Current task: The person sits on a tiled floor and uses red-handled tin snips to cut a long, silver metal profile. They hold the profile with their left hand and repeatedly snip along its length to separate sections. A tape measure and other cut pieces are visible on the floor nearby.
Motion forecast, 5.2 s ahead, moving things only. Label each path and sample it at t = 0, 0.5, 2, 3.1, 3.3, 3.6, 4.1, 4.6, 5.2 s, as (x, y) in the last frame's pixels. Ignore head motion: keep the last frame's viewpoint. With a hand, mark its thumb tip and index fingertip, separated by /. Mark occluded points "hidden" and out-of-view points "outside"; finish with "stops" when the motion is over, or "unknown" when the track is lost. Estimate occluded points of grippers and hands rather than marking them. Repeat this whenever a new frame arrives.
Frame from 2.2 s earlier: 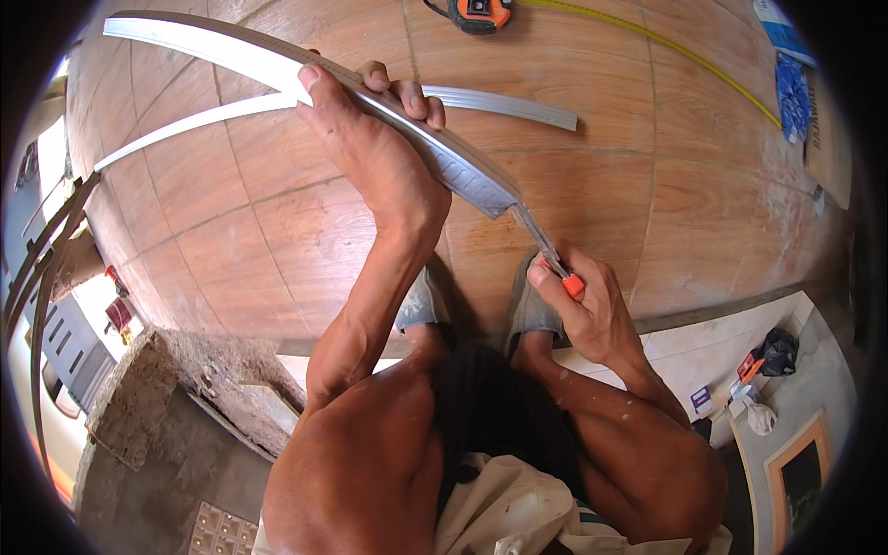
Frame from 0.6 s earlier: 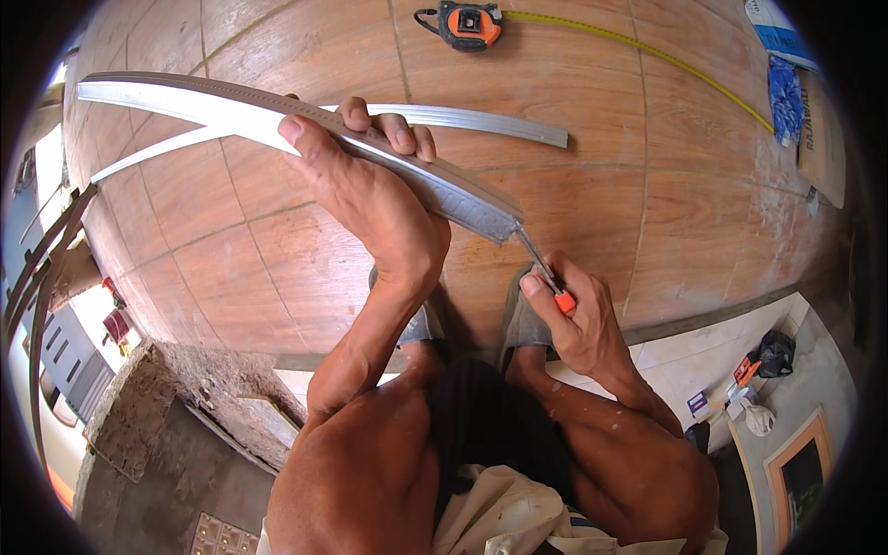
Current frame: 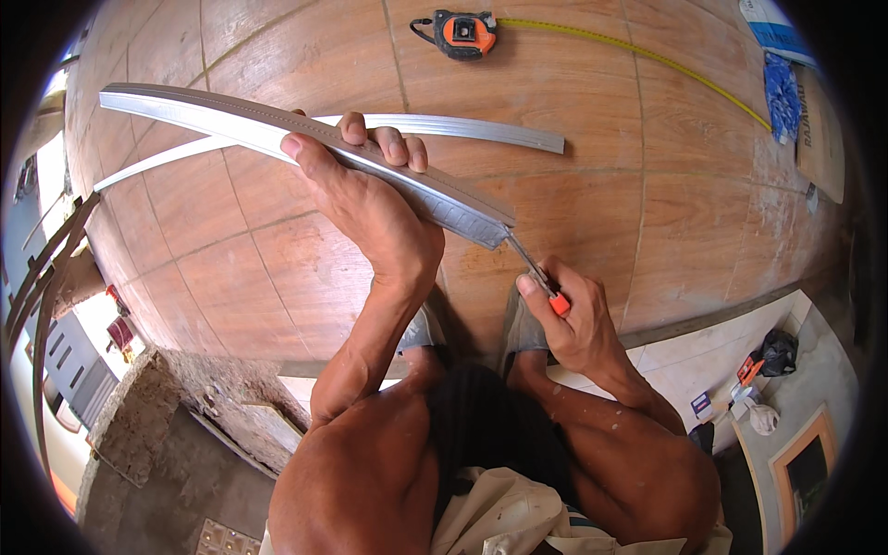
left hand: (281, 150)/(325, 116) (277, 132)/(312, 104) (348, 94)/(392, 68) (342, 99)/(393, 76) (332, 102)/(395, 92) (339, 99)/(388, 64) (346, 98)/(391, 62) (326, 98)/(366, 101) (299, 124)/(335, 125)
right hand: (523, 283)/(543, 291) (514, 299)/(526, 290) (513, 318)/(523, 321) (514, 319)/(524, 327) (511, 320)/(523, 327) (516, 318)/(525, 327) (517, 313)/(534, 327) (513, 312)/(516, 314) (518, 294)/(522, 302)

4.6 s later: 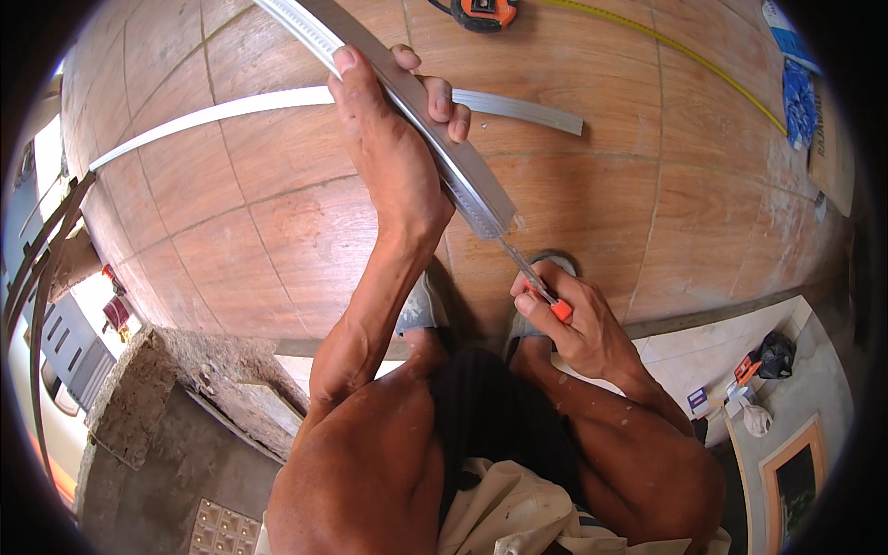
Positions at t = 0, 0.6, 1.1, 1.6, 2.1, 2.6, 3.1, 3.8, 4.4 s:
left hand: (334, 57)/(379, 64) (302, 84)/(342, 89) (307, 86)/(346, 91) (309, 87)/(341, 99) (310, 91)/(342, 101) (307, 105)/(354, 98) (304, 74)/(337, 68) (391, 56)/(421, 52) (405, 53)/(430, 62)
right hand: (527, 299)/(529, 301) (534, 281)/(537, 288) (534, 276)/(538, 286) (534, 272)/(541, 283) (534, 271)/(552, 286) (537, 267)/(552, 285) (531, 291)/(534, 286) (527, 299)/(526, 297) (526, 300)/(531, 299)

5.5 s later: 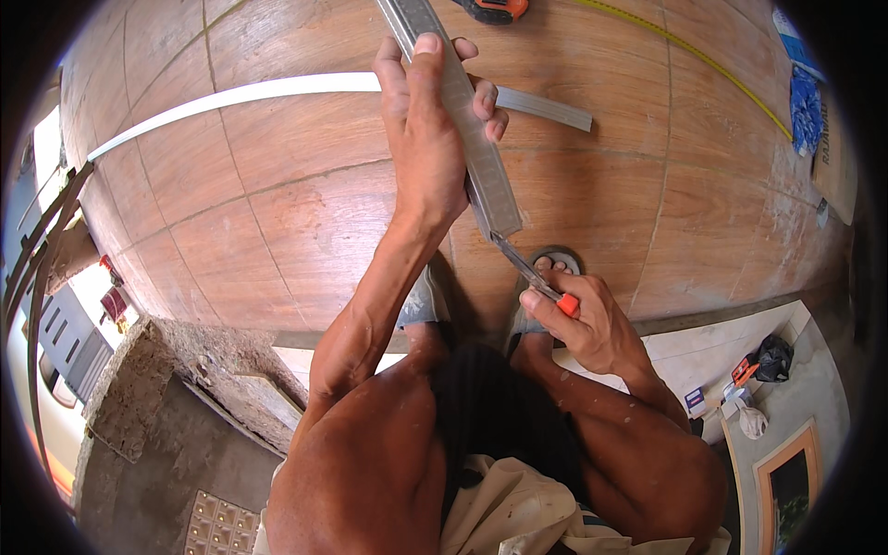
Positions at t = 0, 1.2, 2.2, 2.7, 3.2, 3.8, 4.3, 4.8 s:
left hand: (427, 42)/(442, 45) (387, 41)/(437, 23) (388, 34)/(426, 16) (394, 37)/(432, 12) (396, 36)/(434, 15) (402, 34)/(434, 13) (356, 35)/(369, 58) (350, 52)/(364, 78)
right hand: (528, 304)/(541, 301) (529, 301)/(524, 294) (533, 294)/(542, 292) (530, 305)/(536, 304) (531, 300)/(535, 296) (531, 295)/(543, 297) (539, 280)/(537, 284) (543, 267)/(544, 277)

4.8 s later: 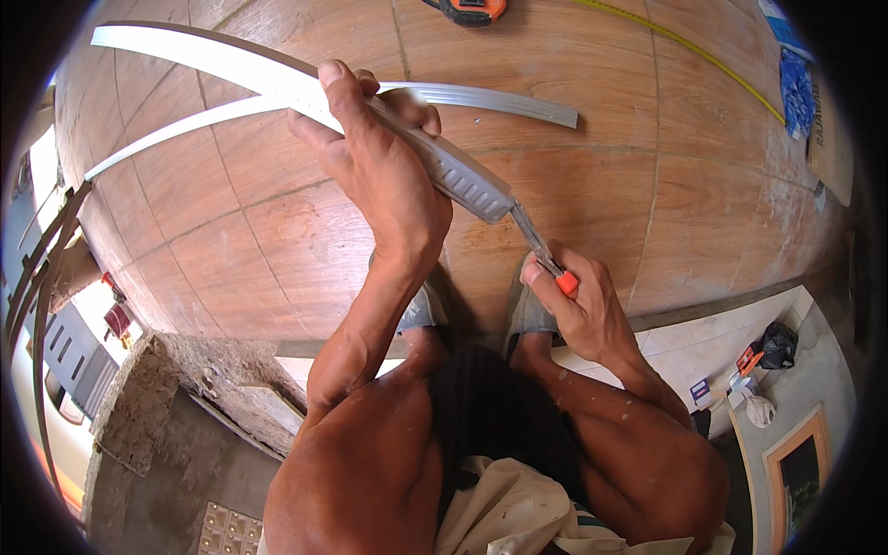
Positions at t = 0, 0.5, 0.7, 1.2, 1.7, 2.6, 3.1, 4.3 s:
left hand: (324, 68)/(342, 91) (323, 72)/(337, 95) (323, 73)/(336, 96) (325, 79)/(338, 101) (325, 76)/(343, 98) (319, 81)/(330, 97) (315, 83)/(329, 97) (389, 71)/(384, 91)
right hand: (532, 266)/(535, 276) (532, 265)/(540, 274) (531, 263)/(541, 273) (533, 259)/(546, 266) (534, 261)/(541, 271) (535, 258)/(550, 271) (532, 261)/(547, 278) (534, 226)/(547, 198)

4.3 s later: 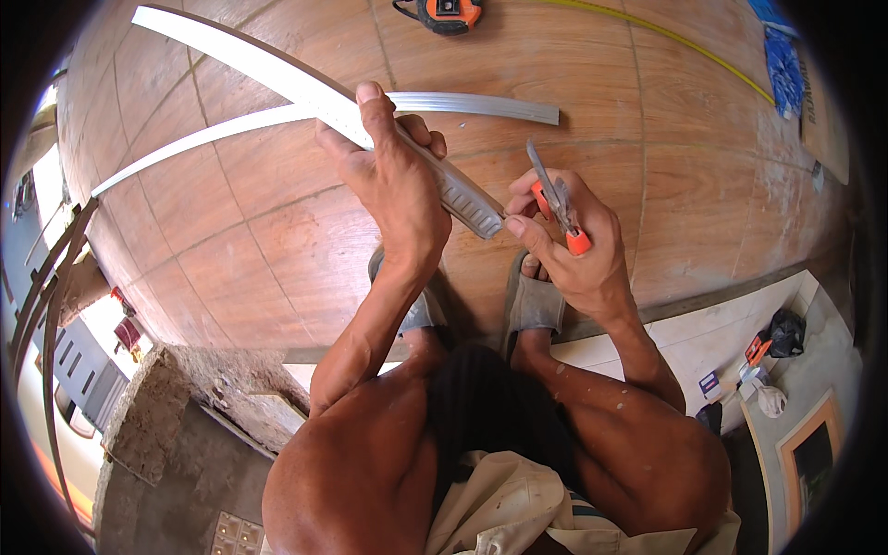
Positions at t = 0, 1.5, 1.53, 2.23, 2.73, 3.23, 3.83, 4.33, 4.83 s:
left hand: (364, 85)/(364, 103) (353, 67)/(362, 93) (354, 67)/(363, 93) (374, 84)/(388, 101) (391, 81)/(400, 89) (356, 87)/(384, 73) (338, 84)/(379, 64) (335, 79)/(384, 49) (336, 78)/(385, 46)
right hand: (513, 220)/(525, 192) (543, 235)/(551, 196) (543, 236)/(550, 199) (542, 229)/(550, 199) (519, 260)/(517, 243) (526, 291)/(515, 281) (516, 288)/(516, 286) (511, 293)/(528, 291) (517, 293)/(524, 278)

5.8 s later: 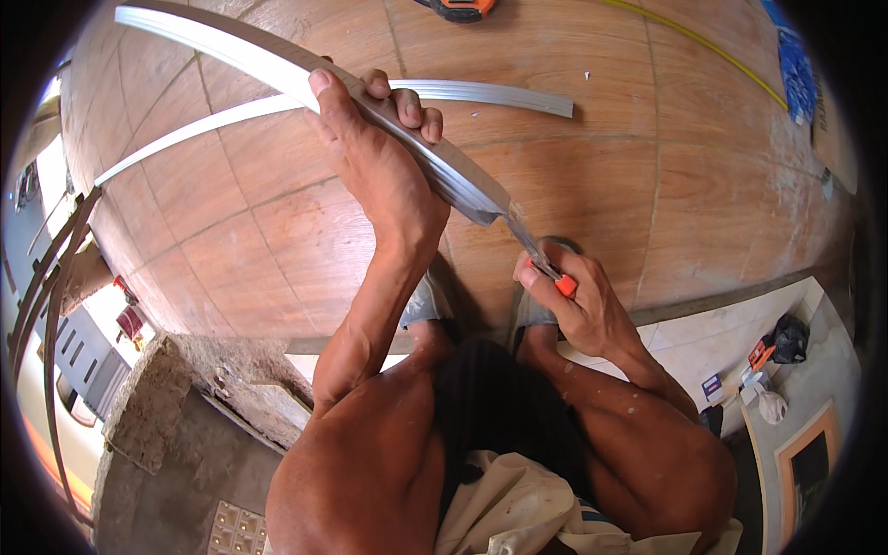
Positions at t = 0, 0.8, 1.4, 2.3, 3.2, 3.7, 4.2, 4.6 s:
left hand: (314, 76)/(347, 71) (295, 98)/(328, 107) (287, 104)/(318, 99) (289, 114)/(317, 100) (281, 123)/(311, 105) (334, 86)/(359, 97) (401, 82)/(406, 98) (461, 81)/(440, 79)
right hand: (531, 273)/(532, 278) (531, 256)/(543, 257) (529, 258)/(544, 265) (528, 263)/(544, 269) (525, 269)/(542, 275) (554, 241)/(569, 201) (532, 224)/(542, 195) (532, 232)/(530, 202)

